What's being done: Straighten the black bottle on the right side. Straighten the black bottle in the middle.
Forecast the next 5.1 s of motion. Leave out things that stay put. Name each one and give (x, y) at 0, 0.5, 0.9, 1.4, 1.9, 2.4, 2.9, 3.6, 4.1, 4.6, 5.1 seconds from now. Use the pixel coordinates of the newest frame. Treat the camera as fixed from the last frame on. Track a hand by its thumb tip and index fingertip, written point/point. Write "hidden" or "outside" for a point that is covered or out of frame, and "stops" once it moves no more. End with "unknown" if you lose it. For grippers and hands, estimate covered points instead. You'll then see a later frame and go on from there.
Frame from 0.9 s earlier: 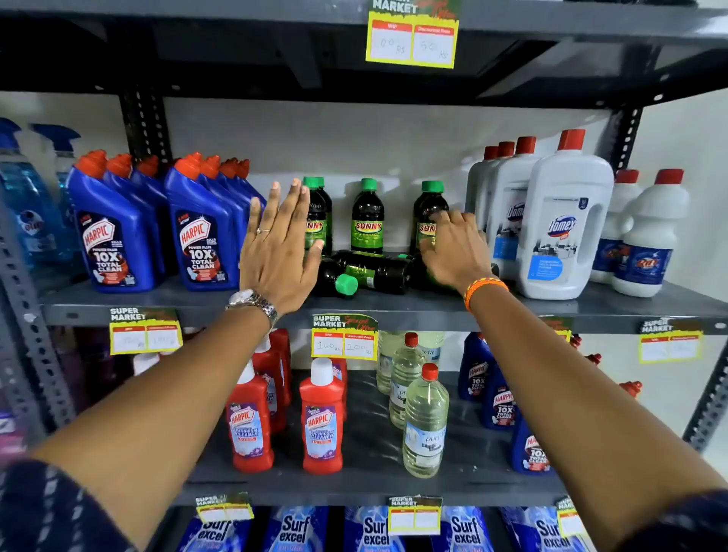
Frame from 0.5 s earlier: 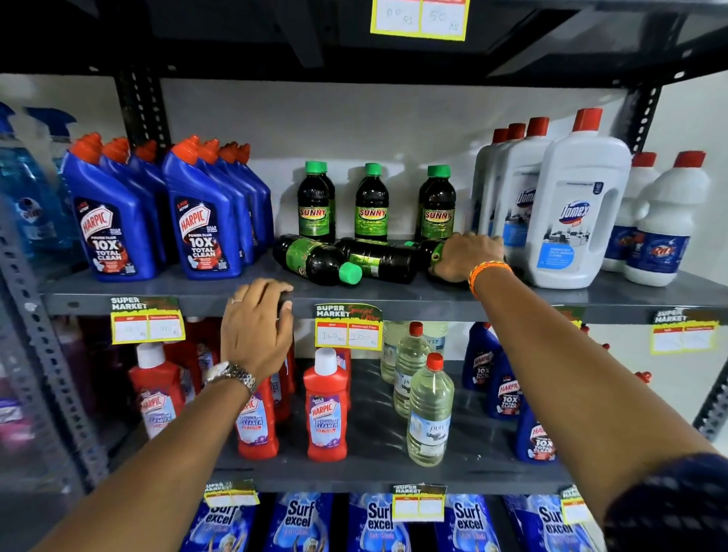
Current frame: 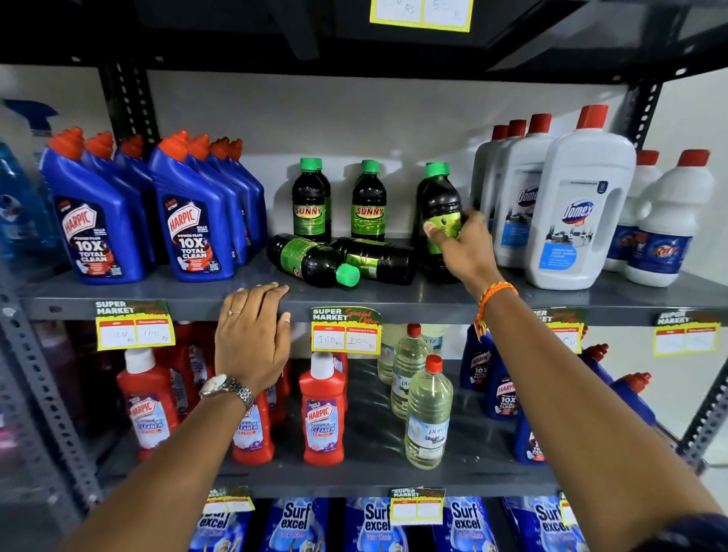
black Sunny bottle with green cap: (375, 261) (375, 261) (375, 261) (375, 261) (375, 261) (359, 236) (378, 226) (377, 224) (373, 225) stops
right hand: (427, 226)/(454, 222) (417, 268)/(456, 243) (429, 270)/(452, 240) (428, 268)/(445, 242) (370, 250)/(377, 217) (359, 256)/(379, 244) (352, 253)/(386, 245) (361, 261)/(384, 240) (364, 256)/(388, 228) (370, 260)/(381, 227) (370, 250)/(391, 242)

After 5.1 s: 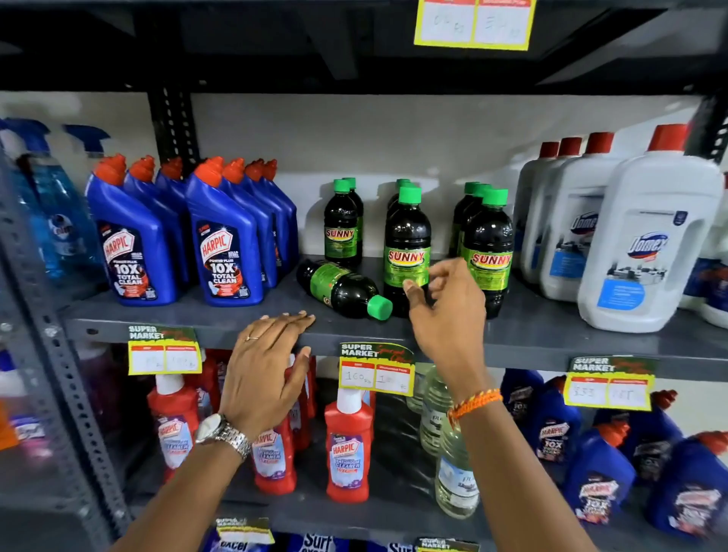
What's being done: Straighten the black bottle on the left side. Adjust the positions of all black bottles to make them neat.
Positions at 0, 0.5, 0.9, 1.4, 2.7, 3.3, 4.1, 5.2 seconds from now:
black Sunny bottle with green cap: (340, 289) (336, 282) (332, 254) (329, 254) stops
left hand: (305, 346)/(308, 319) (294, 351)/(290, 317) (295, 350)/(291, 317) (296, 349)/(292, 320) (338, 304)/(316, 275) (337, 303)/(326, 269) (330, 303)/(304, 268) (304, 332)/(306, 322)
right hand: (404, 283)/(428, 273) (380, 286)/(387, 268) (332, 203)/(333, 179) (319, 290)/(332, 258) (381, 306)/(435, 271) (388, 307)/(401, 278) (391, 314)/(405, 284) (468, 307)/(499, 288)

